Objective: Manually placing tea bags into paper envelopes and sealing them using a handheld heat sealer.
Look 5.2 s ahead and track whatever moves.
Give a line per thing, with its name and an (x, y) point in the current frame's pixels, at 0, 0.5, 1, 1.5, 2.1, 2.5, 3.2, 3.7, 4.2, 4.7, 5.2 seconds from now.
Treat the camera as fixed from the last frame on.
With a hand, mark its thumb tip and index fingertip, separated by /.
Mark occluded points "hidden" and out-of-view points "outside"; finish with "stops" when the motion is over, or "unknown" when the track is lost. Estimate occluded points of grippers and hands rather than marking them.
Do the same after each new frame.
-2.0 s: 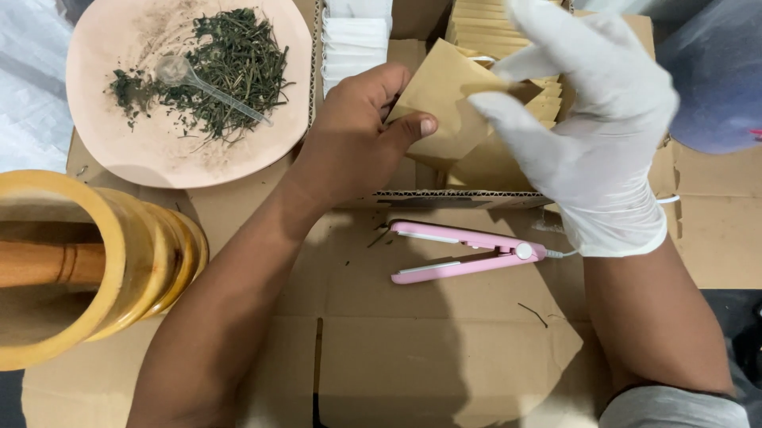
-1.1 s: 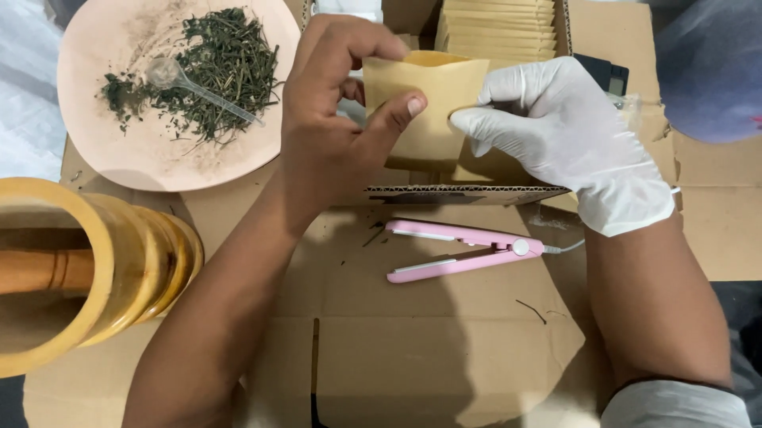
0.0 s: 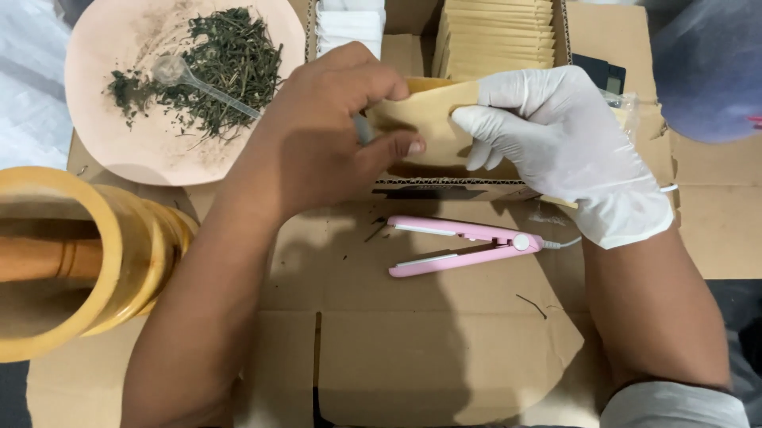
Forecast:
left hand: (421, 144)/(397, 119) (432, 145)/(413, 77) (417, 118)/(411, 121) (416, 125)/(396, 140) (411, 120)/(411, 113) (416, 118)/(413, 110) (413, 114)/(404, 102) (408, 110)/(405, 88) (407, 117)/(402, 105) (404, 111)/(397, 117) (413, 104)/(401, 109)
right hand: (455, 117)/(445, 111) (458, 119)/(454, 145) (456, 112)/(441, 100) (452, 120)/(460, 70) (450, 111)/(451, 95) (442, 123)/(444, 97) (453, 110)/(459, 84) (442, 111)/(453, 85) (445, 115)/(453, 92) (442, 116)/(449, 94) (447, 108)/(448, 102)

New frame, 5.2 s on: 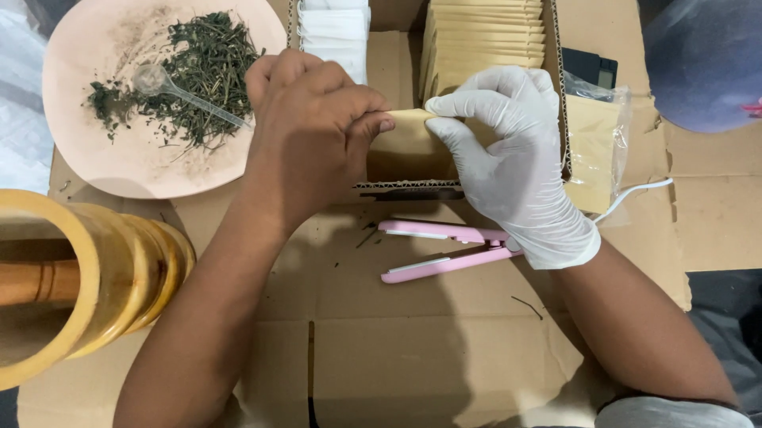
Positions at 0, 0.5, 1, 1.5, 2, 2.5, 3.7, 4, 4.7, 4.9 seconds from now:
pink handheld heat sealer: (457, 247) (457, 247) (457, 247) (457, 247) (457, 247) (457, 247) (440, 249) (481, 271) (451, 111) (448, 112)
left hand: (397, 113)/(385, 117) (395, 115)/(382, 132) (408, 122)/(400, 133) (395, 125)/(404, 128) (393, 123)/(400, 127) (378, 116)/(386, 116) (382, 132)/(388, 96) (382, 120)/(387, 120) (373, 117)/(381, 96) (373, 116)/(367, 94)
right hand: (431, 115)/(431, 109) (433, 115)/(436, 128) (420, 128)/(417, 115) (426, 123)/(425, 133) (425, 122)/(432, 124) (446, 117)/(460, 91) (437, 295)/(435, 212) (482, 283)/(460, 247) (432, 139)/(453, 73) (427, 136)/(449, 79)

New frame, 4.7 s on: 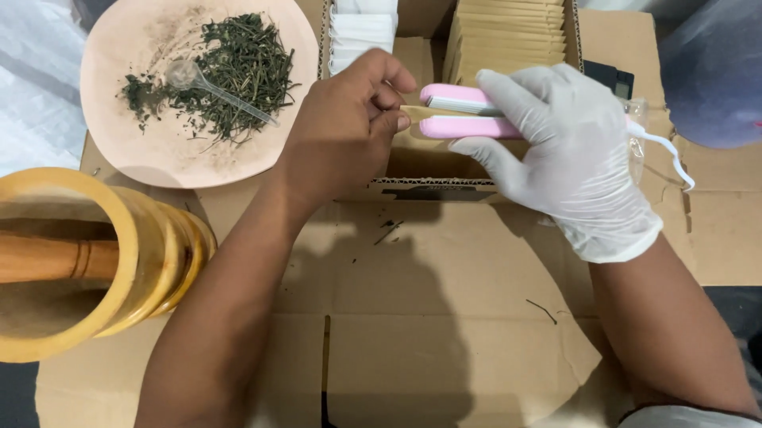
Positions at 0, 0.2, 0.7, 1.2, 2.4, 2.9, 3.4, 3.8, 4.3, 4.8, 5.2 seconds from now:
brown paper envelope: (426, 151) (426, 150) (424, 150) (425, 146) (426, 151) (430, 153) (430, 153) (437, 150) (443, 158) (437, 149) (449, 157)
left hand: (401, 116)/(410, 97) (402, 115)/(399, 93) (402, 118)/(397, 99) (397, 116)/(394, 99) (399, 117)/(393, 98) (402, 122)/(395, 108) (404, 123)/(393, 107) (453, 165)/(433, 81) (448, 133)/(428, 131) (452, 150)/(438, 90) (450, 170)/(441, 163)
right hand: (458, 140)/(483, 76) (453, 137)/(478, 82) (450, 139)/(474, 85) (452, 133)/(481, 73) (451, 139)/(479, 83) (454, 138)/(478, 86) (450, 141)/(477, 93) (455, 135)/(480, 98) (457, 125)/(480, 90) (457, 132)/(497, 121) (458, 133)/(501, 132)

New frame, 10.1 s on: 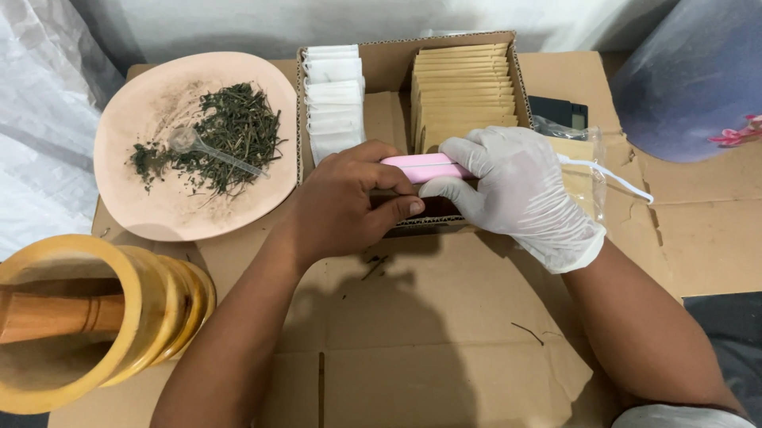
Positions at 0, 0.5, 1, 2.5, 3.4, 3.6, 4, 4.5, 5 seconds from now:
brown paper envelope: (426, 202) (410, 194) (412, 193) (408, 170) (411, 202) (409, 203) (405, 199) (408, 197) (421, 202)
left hand: (420, 204)/(412, 203) (412, 207)/(383, 170) (387, 197)/(384, 135) (383, 192)/(378, 125) (406, 191)/(402, 159) (399, 186)/(400, 166) (389, 183)/(394, 163) (379, 177)/(389, 169) (399, 211)/(411, 202)
right hand: (424, 175)/(461, 170) (424, 179)/(450, 161) (424, 177)/(453, 162) (431, 175)/(423, 129) (417, 178)/(435, 149) (418, 177)/(436, 151) (420, 178)/(430, 145) (427, 182)/(442, 146) (425, 178)/(453, 168)

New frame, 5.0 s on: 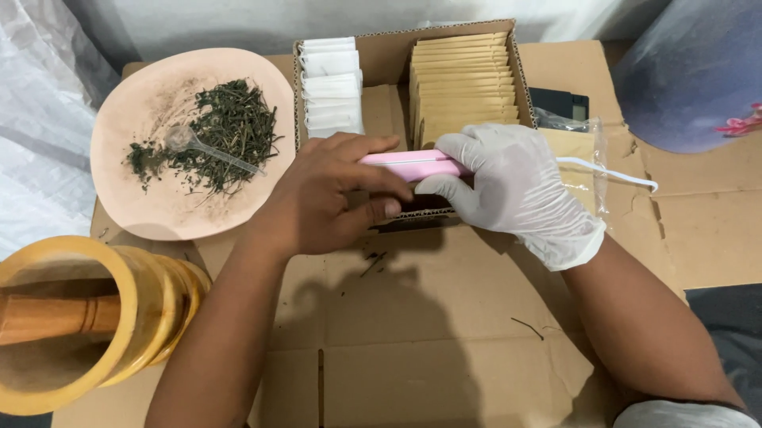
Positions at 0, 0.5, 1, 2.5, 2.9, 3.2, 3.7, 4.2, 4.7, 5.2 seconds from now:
left hand: (397, 207)/(408, 198) (406, 210)/(404, 205) (407, 210)/(407, 205) (407, 194)/(405, 188) (405, 201)/(403, 191) stops
right hand: (422, 173)/(451, 162) (421, 173)/(455, 167) (421, 174)/(456, 171) (422, 167)/(430, 119) (417, 170)/(433, 134) stops

